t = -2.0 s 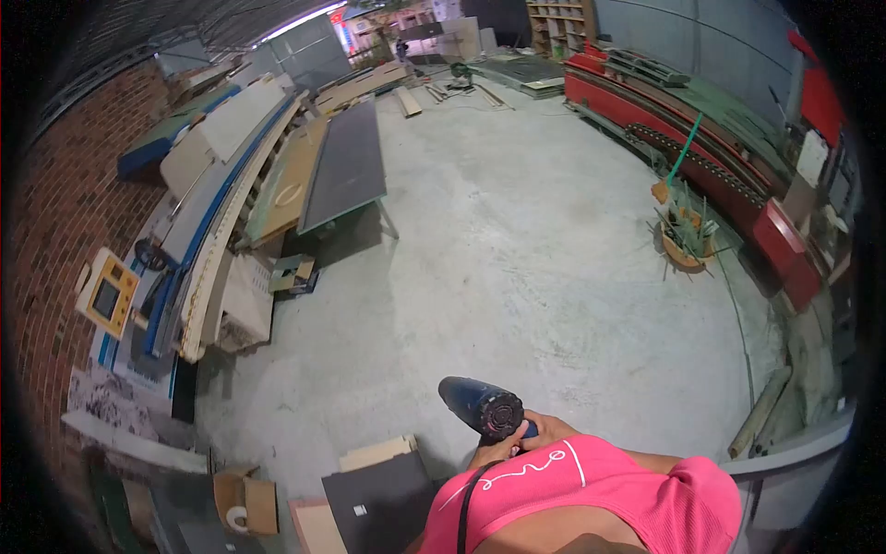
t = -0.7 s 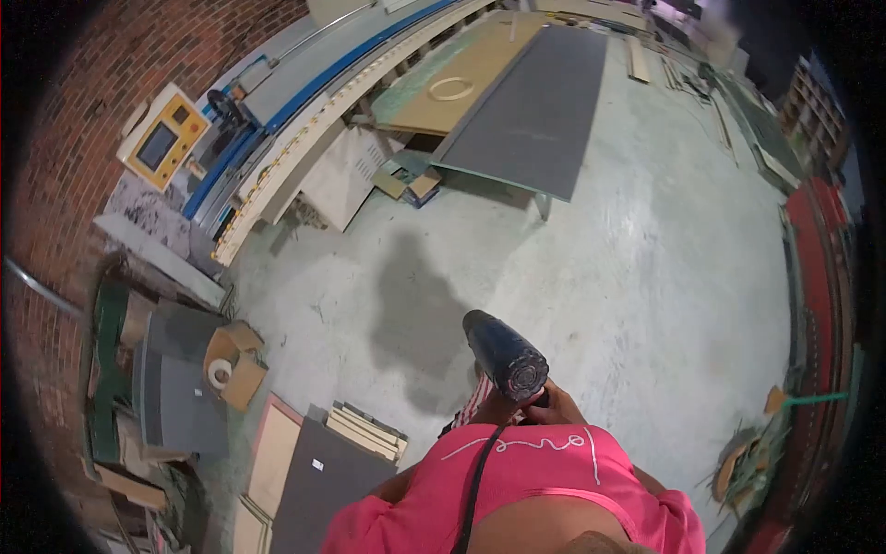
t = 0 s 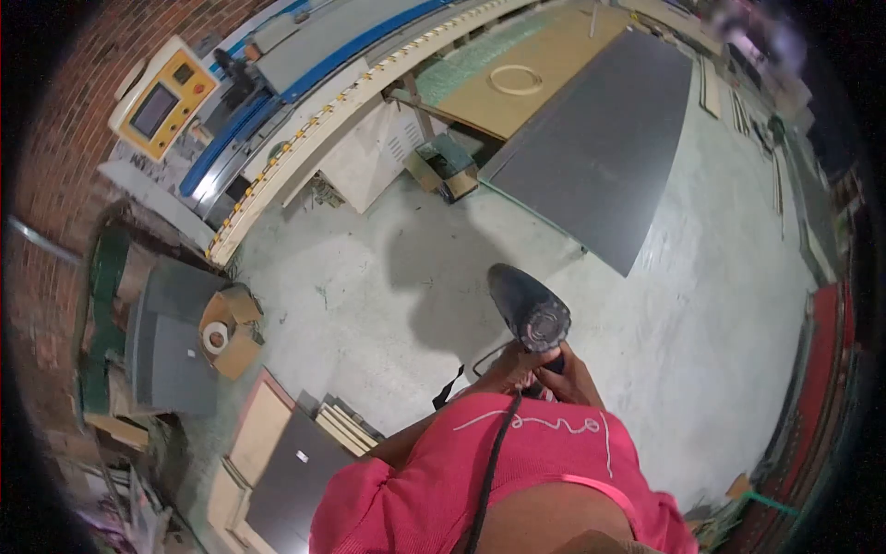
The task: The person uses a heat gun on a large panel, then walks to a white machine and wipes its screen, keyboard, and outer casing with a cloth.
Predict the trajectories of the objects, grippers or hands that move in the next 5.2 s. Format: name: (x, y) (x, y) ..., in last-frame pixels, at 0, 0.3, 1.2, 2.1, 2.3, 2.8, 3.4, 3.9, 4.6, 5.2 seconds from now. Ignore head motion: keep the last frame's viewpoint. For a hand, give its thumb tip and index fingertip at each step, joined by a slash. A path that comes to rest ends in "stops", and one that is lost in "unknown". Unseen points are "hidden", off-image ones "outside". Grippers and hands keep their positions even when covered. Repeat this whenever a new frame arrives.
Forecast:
blue and black heat gun: (534, 316) (497, 256) (480, 127) (488, 117) (488, 115) (483, 115) (494, 113) (521, 93) (533, 84) (532, 97)
left hand: (550, 350)/(550, 338) (520, 273)/(523, 271) (496, 132)/(498, 145) (500, 127)/(498, 137) (499, 122)/(497, 132) (492, 119)/(489, 128) (501, 124)/(496, 136) (520, 100)/(520, 108) (529, 91)/(528, 98) (531, 91)/(527, 101)
right hand: (535, 371)/(542, 340) (510, 300)/(517, 277) (487, 141)/(497, 142) (484, 130)/(492, 134) (483, 132)/(494, 136) (476, 134)/(489, 139) (480, 125)/(501, 128) (500, 104)/(524, 112) (508, 84)/(524, 96) (512, 121)/(509, 131)

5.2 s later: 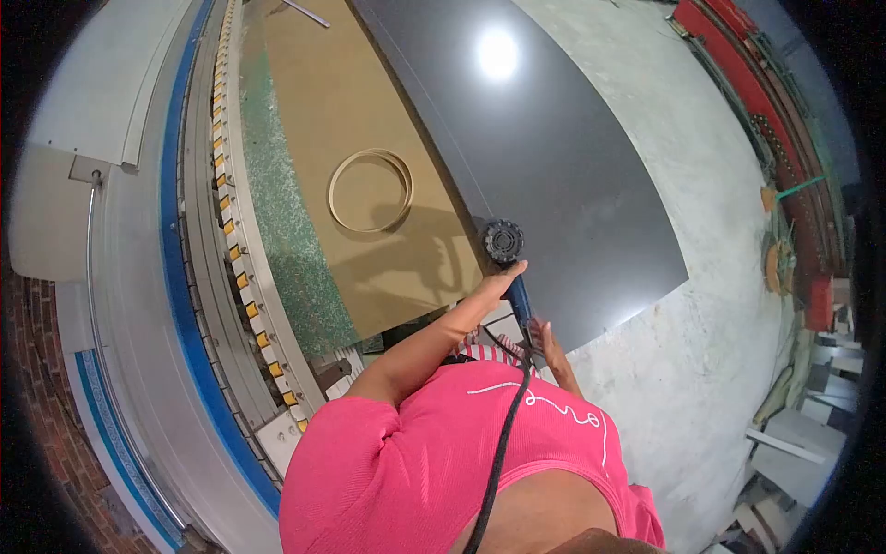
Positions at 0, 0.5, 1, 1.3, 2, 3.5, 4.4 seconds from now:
blue and black heat gun: (505, 248) (500, 250) (484, 207) (456, 148) (433, 106) (433, 123) (636, 413)
left hand: (525, 262)/(522, 271) (522, 264)/(515, 267) (507, 228)/(504, 241) (480, 169)/(479, 183) (453, 123)/(451, 133) (455, 137)/(456, 146) (631, 444)/(621, 432)
right hand: (549, 322)/(532, 317) (537, 359)/(520, 364) (534, 285)/(515, 281) (473, 230)/(476, 226) (447, 167)/(459, 172) (460, 188)/(468, 179) (603, 473)/(614, 438)

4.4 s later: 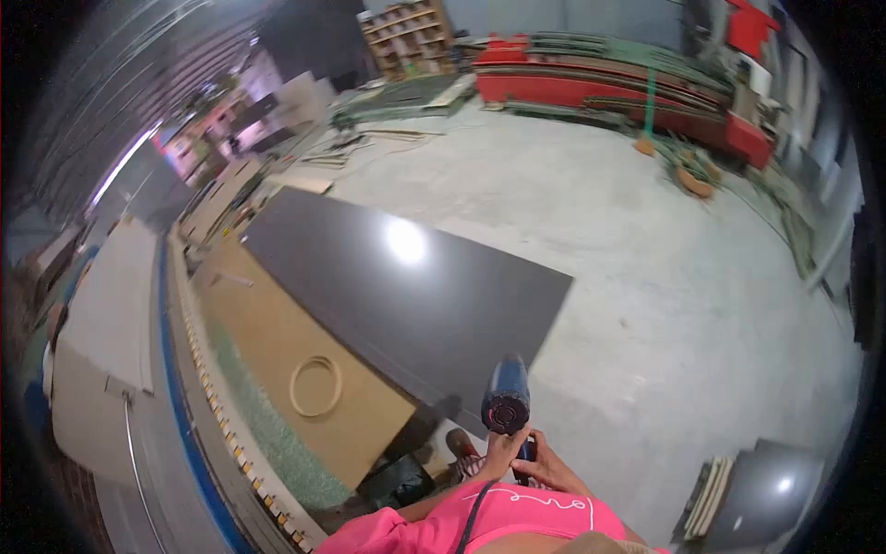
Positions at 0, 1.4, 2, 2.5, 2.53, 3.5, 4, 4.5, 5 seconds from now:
blue and black heat gun: (507, 399) (608, 215) (591, 153) (514, 135) (508, 134) (402, 115) (357, 140) (313, 157) (274, 203)
left hand: (525, 425)/(524, 424) (637, 239)/(628, 241) (616, 163)/(600, 167) (548, 141)/(528, 134) (543, 140)/(524, 132) (407, 113)/(408, 120) (359, 137)/(361, 143) (314, 153)/(316, 158) (276, 197)/(279, 200)
right hand: (511, 464)/(524, 434) (644, 238)/(632, 218) (625, 155)/(607, 148) (549, 127)/(530, 126) (543, 126)/(525, 125) (421, 101)/(409, 111) (374, 125)/(365, 135) (331, 145)/(319, 154) (294, 189)/(287, 200)

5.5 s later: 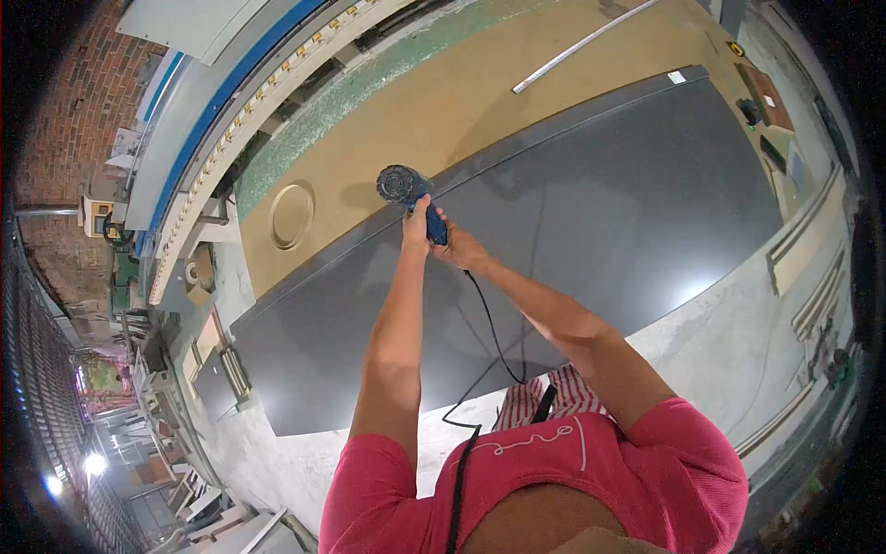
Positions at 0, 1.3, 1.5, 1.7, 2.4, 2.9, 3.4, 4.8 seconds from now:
blue and black heat gun: (407, 191) (429, 202) (475, 240) (529, 253) (639, 98) (642, 70) (654, 79) (774, 235)
left hand: (428, 194)/(428, 201) (455, 214)/(442, 214) (508, 247)/(502, 252) (562, 272)/(552, 270) (665, 122)/(648, 125) (666, 89)/(652, 93) (675, 97)/(651, 99) (784, 259)/(768, 256)
right hand: (429, 248)/(444, 219) (450, 256)/(466, 239) (507, 297)/(513, 274) (549, 319)/(558, 293) (667, 158)/(665, 153) (667, 115)/(667, 115) (678, 114)/(675, 120) (776, 284)/(777, 275)

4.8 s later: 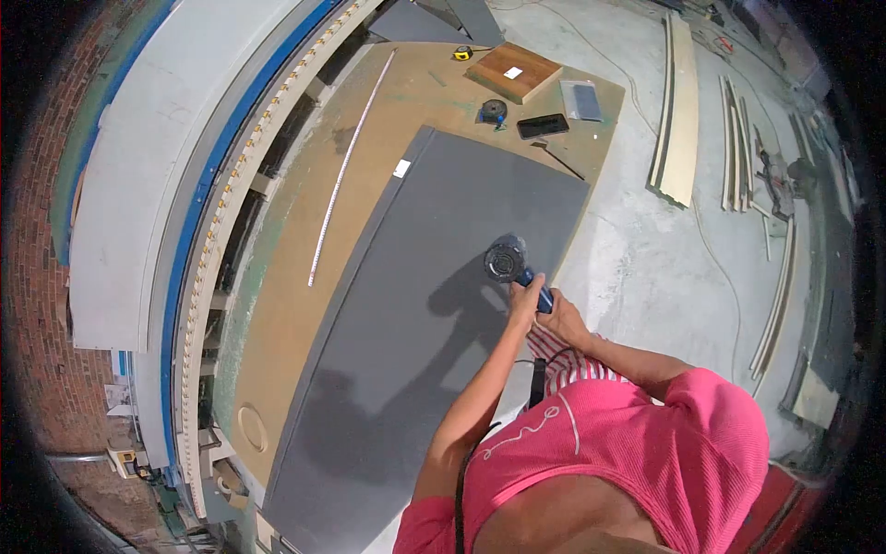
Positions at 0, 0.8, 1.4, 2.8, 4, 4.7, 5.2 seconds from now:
blue and black heat gun: (511, 265) (581, 183) (588, 176) (480, 149) (485, 162) (486, 178) (495, 180)
left hand: (541, 275)/(531, 281) (608, 194)/(600, 201) (614, 178)/(612, 188) (502, 154)/(504, 164) (506, 163)/(511, 172) (508, 174)/(513, 181) (533, 180)/(525, 180)
right hand: (536, 313)/(547, 294) (616, 218)/(619, 210) (626, 212)/(624, 205) (527, 169)/(529, 172) (528, 183)/(536, 186) (533, 196)/(531, 180) (544, 198)/(538, 181)

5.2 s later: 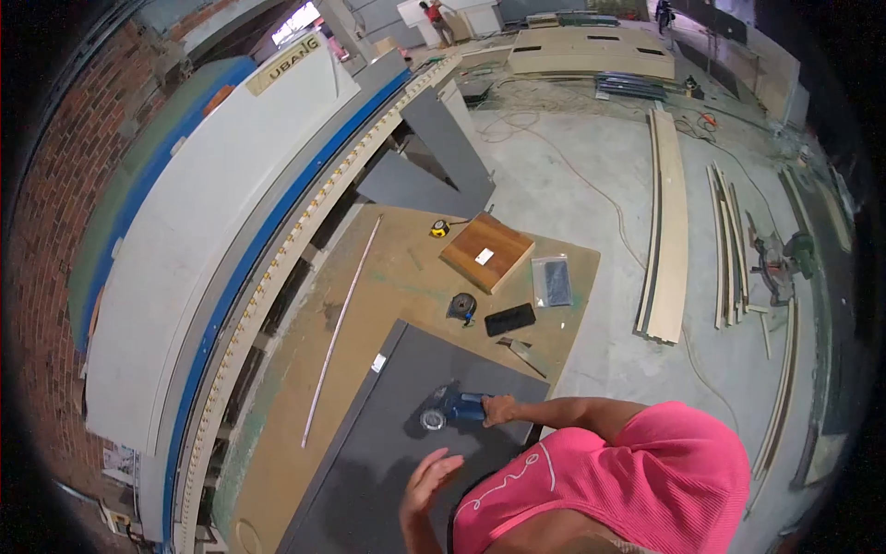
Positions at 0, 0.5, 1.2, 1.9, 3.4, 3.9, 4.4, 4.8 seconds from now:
blue and black heat gun: (443, 410) (442, 402) (446, 400) (446, 391) (560, 350) (546, 364) (608, 335) (621, 237)
left hand: (438, 467)/(443, 451) outside outside unknown
right hand: (487, 427)/(487, 405) (484, 419)/(486, 406) (486, 415)/(489, 402) (484, 414)/(487, 404) (586, 400)/(581, 393) (566, 409)/(562, 415) (615, 371)/(614, 379) (630, 277)/(634, 286)

